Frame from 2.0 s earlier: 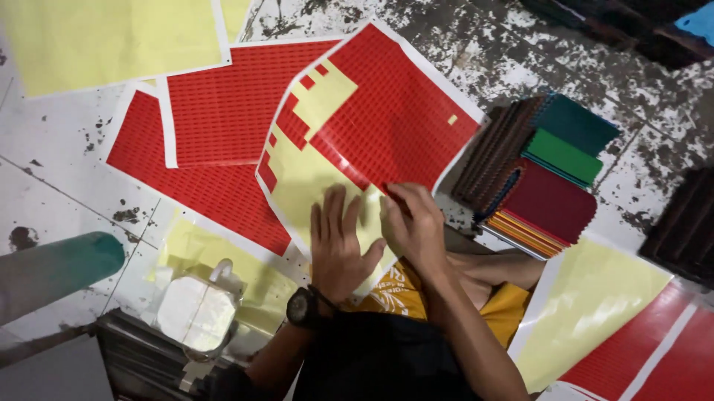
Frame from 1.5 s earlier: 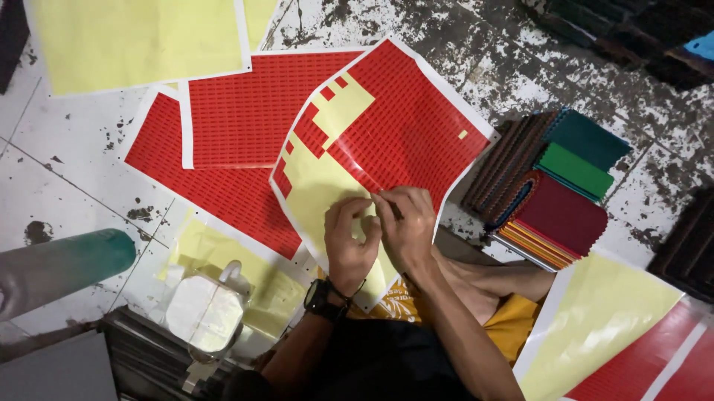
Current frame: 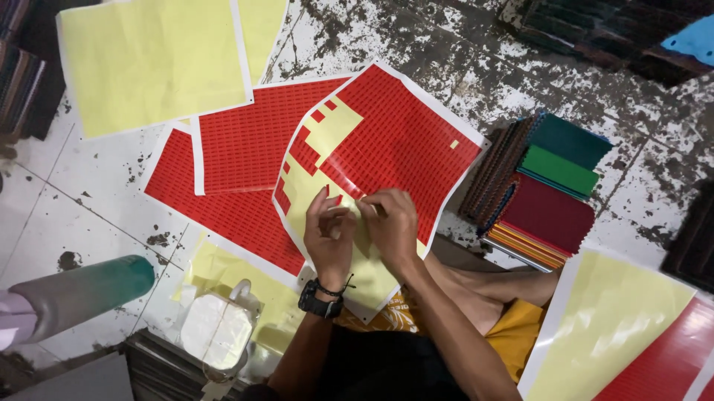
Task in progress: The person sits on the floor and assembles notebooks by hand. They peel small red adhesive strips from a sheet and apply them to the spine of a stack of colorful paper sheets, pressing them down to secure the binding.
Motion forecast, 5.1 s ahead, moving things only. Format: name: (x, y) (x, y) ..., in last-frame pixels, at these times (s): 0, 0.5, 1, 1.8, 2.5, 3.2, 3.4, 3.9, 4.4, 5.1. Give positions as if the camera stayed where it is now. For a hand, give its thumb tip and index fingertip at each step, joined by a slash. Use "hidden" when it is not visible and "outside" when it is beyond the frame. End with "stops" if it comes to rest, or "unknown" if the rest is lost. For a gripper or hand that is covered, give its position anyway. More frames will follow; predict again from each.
small red sticker: (336, 203) (337, 203) hidden hidden hidden hidden (543, 191) (556, 187) (562, 130) (555, 131)
small red sticker: hidden hidden hidden hidden hidden (455, 141) (546, 149) (561, 146) hidden hidden
left hand: (350, 216)/(322, 190) (340, 210)/(309, 186) (361, 210)/(323, 179) (321, 197)/(304, 179) (293, 202)/(281, 182) (432, 166)/(458, 171) (524, 170)/(541, 188) (545, 163)/(555, 182) (517, 132)/(533, 136) (524, 128)/(543, 134)
right hand: (357, 205)/(362, 203) (348, 200)/(360, 193) (364, 219)/(360, 199) (351, 239)/(355, 233) (343, 193)/(347, 191) (488, 193)/(491, 180) (558, 201)/(553, 193) (569, 196)/(566, 189) (572, 139)/(567, 138) (559, 142)/(567, 135)

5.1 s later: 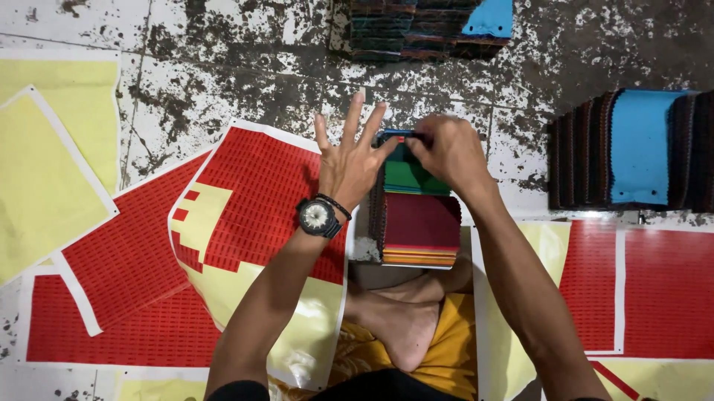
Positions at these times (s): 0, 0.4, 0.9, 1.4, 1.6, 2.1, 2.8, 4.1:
small red sticker: hidden (369, 129) (392, 150) (396, 139) (398, 140) (395, 140) hidden hidden
left hand: (373, 147)/(391, 146) (362, 156)/(375, 118) (375, 164)/(393, 130) (362, 159)/(383, 141) (364, 152)/(390, 146) (360, 153)/(375, 118) (377, 153)/(394, 125) (360, 139)/(367, 118)
right hand: (410, 146)/(414, 136) (408, 138)/(413, 142) (407, 158)/(401, 156) (410, 145)/(405, 146) (406, 147)/(403, 147) (410, 138)/(417, 146) (406, 157)/(402, 154) (421, 150)/(426, 161)

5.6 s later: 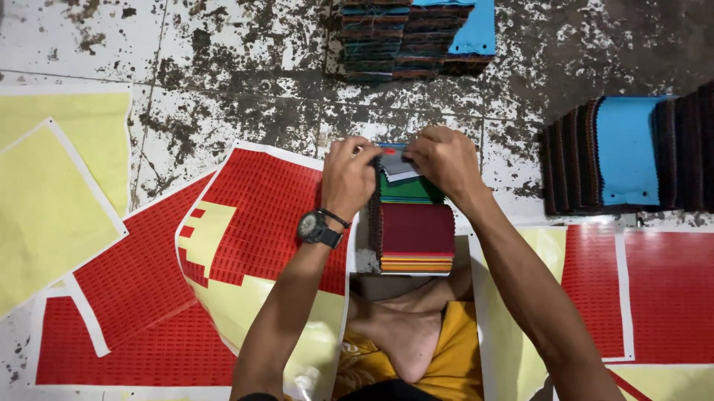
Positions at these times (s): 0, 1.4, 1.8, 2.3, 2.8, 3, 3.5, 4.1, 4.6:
left hand: (365, 165)/(378, 155) (371, 162)/(385, 156) (371, 163)/(387, 156) (378, 136)/(388, 125) (356, 133)/(362, 123) (361, 157)/(371, 154) (375, 161)/(389, 157) (385, 162)/(399, 162) (395, 183)/(401, 168)
right hand: (412, 155)/(415, 154) (397, 158)/(396, 159) (410, 159)/(408, 150) (403, 183)/(397, 168) (404, 167)/(401, 167) (401, 155)/(399, 155) (417, 159)/(415, 139) (416, 186)/(418, 180) (418, 188)/(411, 180)

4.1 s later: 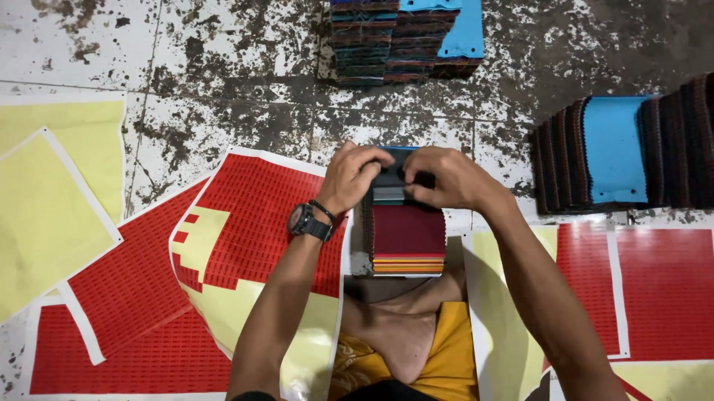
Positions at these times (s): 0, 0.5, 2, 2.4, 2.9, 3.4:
colorful swatch booklet: (407, 208) (407, 209) (390, 218) stops
left hand: (376, 166)/(390, 166) (387, 186)/(393, 172) (232, 305)/(199, 297) (243, 301)/(207, 291) (245, 302)/(217, 292) (247, 297)/(216, 288)
right hand: (408, 189)/(409, 183) (410, 191)/(403, 183) (223, 295)/(234, 271) (232, 287)/(239, 278) (238, 283)/(244, 271) (236, 284)/(246, 264)

